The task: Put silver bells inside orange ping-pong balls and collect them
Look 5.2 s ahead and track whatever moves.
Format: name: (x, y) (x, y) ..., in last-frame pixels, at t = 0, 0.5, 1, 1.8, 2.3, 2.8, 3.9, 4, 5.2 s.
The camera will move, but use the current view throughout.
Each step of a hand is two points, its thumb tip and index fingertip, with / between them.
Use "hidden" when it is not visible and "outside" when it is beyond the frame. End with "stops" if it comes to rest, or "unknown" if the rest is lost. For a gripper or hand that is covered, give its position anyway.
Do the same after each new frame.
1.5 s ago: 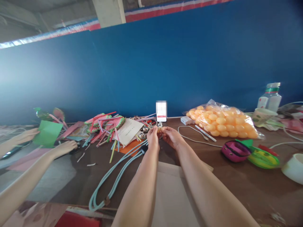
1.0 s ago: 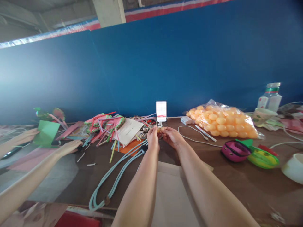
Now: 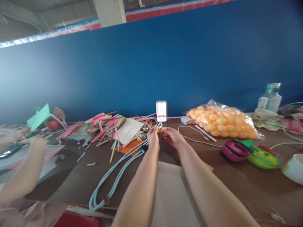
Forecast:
right hand: (161, 129)/(163, 130) (160, 130)/(163, 130) (159, 129)/(163, 130) (160, 129)/(163, 130) (160, 129)/(164, 130) (159, 130)/(164, 130) (159, 131)/(159, 124) stops

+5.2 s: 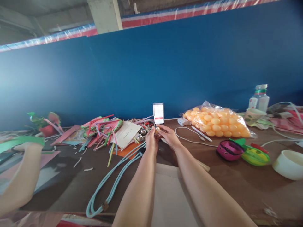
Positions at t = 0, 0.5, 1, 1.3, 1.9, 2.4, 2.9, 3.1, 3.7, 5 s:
wooden stick: (196, 161) (196, 161) (196, 161) (196, 161) (191, 157) (185, 148) stops
left hand: (155, 126)/(157, 127) (155, 126)/(156, 127) (155, 126)/(157, 127) (152, 126)/(154, 128) (150, 128)/(150, 129) stops
right hand: (157, 130)/(156, 125) (158, 129)/(156, 126) (157, 129)/(156, 126) (161, 132)/(161, 128) (165, 136)/(165, 132) (163, 131)/(161, 126) stops

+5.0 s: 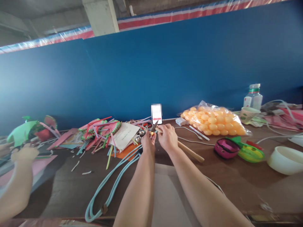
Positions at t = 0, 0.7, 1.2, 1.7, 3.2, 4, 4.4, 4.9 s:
wooden stick: (183, 147) (186, 152) (191, 155) stops
left hand: (147, 130)/(148, 131) (147, 131)/(147, 132) (150, 130)/(151, 130) (152, 128)/(154, 128) (155, 127)/(156, 128) stops
right hand: (161, 132)/(158, 127) (164, 138)/(161, 136) (158, 131)/(156, 127) (155, 131)/(154, 126) (157, 127)/(156, 127) stops

